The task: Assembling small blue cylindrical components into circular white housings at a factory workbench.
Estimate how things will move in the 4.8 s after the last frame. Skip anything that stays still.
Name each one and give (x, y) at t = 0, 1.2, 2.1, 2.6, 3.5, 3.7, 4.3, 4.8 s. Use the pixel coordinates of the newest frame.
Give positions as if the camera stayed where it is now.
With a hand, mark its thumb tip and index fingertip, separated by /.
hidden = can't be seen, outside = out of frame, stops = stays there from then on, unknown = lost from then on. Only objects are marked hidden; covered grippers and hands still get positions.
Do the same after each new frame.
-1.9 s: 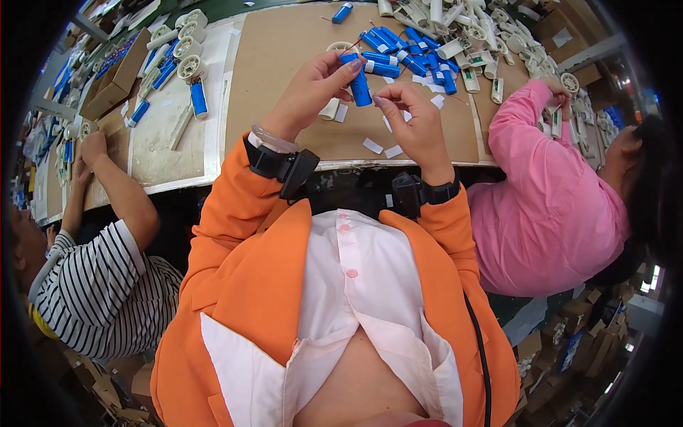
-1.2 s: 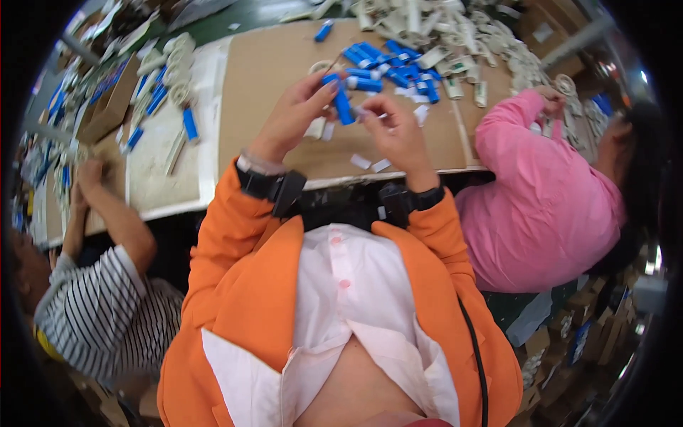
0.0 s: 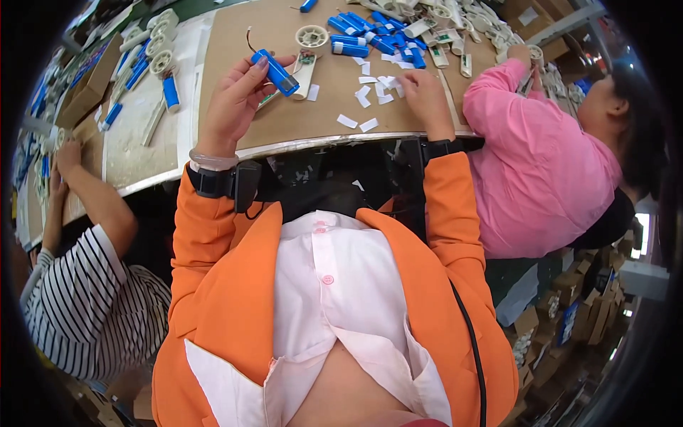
blue cylindrical battery with wire: (275, 73) (257, 96) (267, 95) (283, 96) (316, 103) (321, 103) (325, 102) (329, 114)
bunch of white paper scraps: (369, 94) (369, 96) (392, 102) (387, 100) hidden hidden hidden hidden
left hand: (258, 62)/(274, 56) (240, 82)/(253, 74) (254, 81)/(267, 76) (267, 83)/(282, 74) (305, 85)/(331, 77) (311, 85)/(337, 76) (329, 93)/(335, 87) (326, 101)/(343, 97)
right hand: (405, 79)/(405, 73) (373, 73)/(371, 58) (340, 118)/(358, 87) (387, 102)/(393, 85) (330, 132)/(325, 77) (329, 136)/(333, 75) (328, 127)/(331, 69) (332, 142)/(333, 80)

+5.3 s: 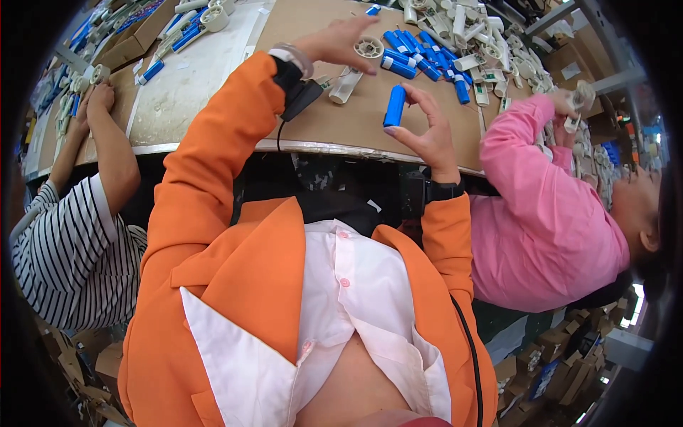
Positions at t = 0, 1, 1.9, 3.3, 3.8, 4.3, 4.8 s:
blue cylindrical battery with wire: (395, 108) (383, 118) (365, 112) (352, 115) (354, 119) (362, 125) (361, 124)
white fan housing with round head: (354, 70) (353, 95) (361, 95) (359, 100) (358, 99) (353, 93) (349, 92)
white cover with green circuit board: (321, 84) (321, 84) (321, 84) (322, 125) (324, 127) (328, 134) (328, 134)
left hand: (373, 53)/(374, 18) (352, 97)/(377, 54) (355, 92)/(376, 53) (366, 95)/(380, 47) (365, 102)/(380, 52) (368, 103)/(381, 54) (368, 107)/(378, 58)
right hand: (389, 130)/(404, 88) (383, 142)/(384, 97) (364, 133)/(368, 92) (385, 107)/(380, 95) (382, 103)/(379, 97) (381, 96)/(378, 98) (382, 97)/(380, 97)

